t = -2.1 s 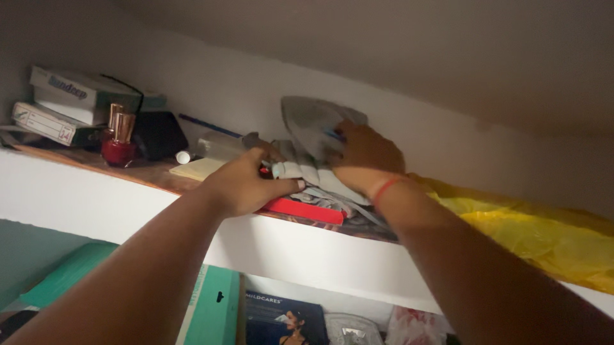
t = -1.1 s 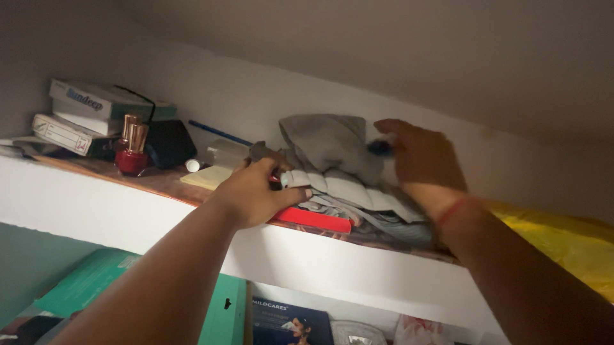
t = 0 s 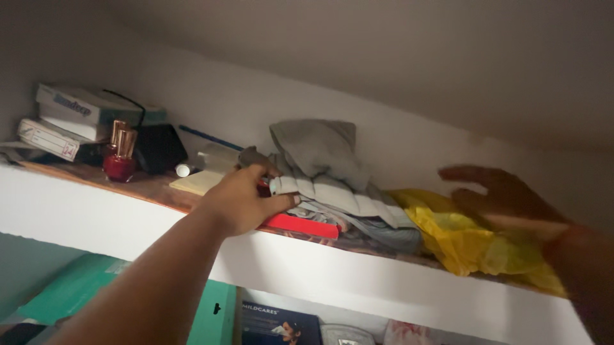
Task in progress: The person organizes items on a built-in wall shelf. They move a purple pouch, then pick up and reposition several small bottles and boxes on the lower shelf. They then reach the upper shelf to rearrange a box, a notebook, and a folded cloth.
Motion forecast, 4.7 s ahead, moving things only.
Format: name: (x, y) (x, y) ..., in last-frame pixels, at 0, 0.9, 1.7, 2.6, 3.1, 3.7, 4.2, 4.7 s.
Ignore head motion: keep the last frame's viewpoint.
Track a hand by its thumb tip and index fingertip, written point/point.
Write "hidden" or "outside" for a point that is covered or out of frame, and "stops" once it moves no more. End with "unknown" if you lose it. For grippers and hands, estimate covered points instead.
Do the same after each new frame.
small grey folded cloth: (317, 147) (306, 143) (326, 125) (309, 142) (418, 140) (447, 171) (476, 189) (493, 192)
left hand: (297, 202)/(273, 176) (293, 199)/(283, 179) (309, 200)/(299, 183) (315, 189)/(299, 181) (367, 193)/(345, 178) (441, 191)/(429, 199) (443, 193)/(425, 203) (430, 191)/(421, 195)
right hand: (438, 193)/(438, 175) (309, 179)/(320, 154) (345, 147)/(342, 117) (329, 166)/(326, 137) (435, 160)/(431, 133) (463, 181)/(464, 170) (489, 205)/(492, 200) (518, 209)/(514, 204)

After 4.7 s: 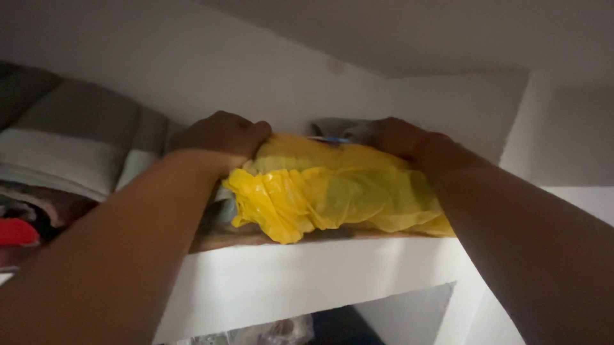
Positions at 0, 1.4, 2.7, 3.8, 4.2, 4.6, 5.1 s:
small grey folded cloth: (347, 129) (361, 130) stops
grey ribbed padded fabric: (72, 139) (22, 143) (6, 134) outside outside outside outside
left hand: (266, 134)/(263, 142) (14, 235)/(16, 154) outside/(6, 130) outside outside outside outside
right hand: (370, 146)/(367, 140) (4, 273)/(79, 172) (23, 185)/(102, 149) outside outside (13, 143)/outside (2, 34)/outside

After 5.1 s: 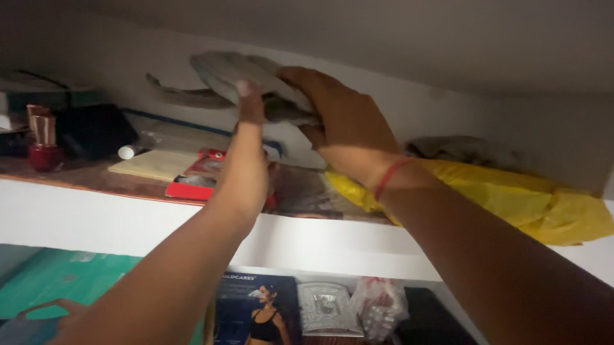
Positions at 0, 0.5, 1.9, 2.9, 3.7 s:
grey ribbed padded fabric: (259, 86) (275, 86) (483, 141) (443, 137) (419, 134)
left hand: (250, 98)/(252, 106) (251, 81)/(282, 83) (449, 152)/(434, 113) (442, 162)/(433, 147) (406, 162)/(405, 141)
right hand: (298, 121)/(283, 71) (337, 118)/(292, 82) (451, 160)/(443, 135) (462, 167)/(449, 131) (445, 168)/(442, 129)

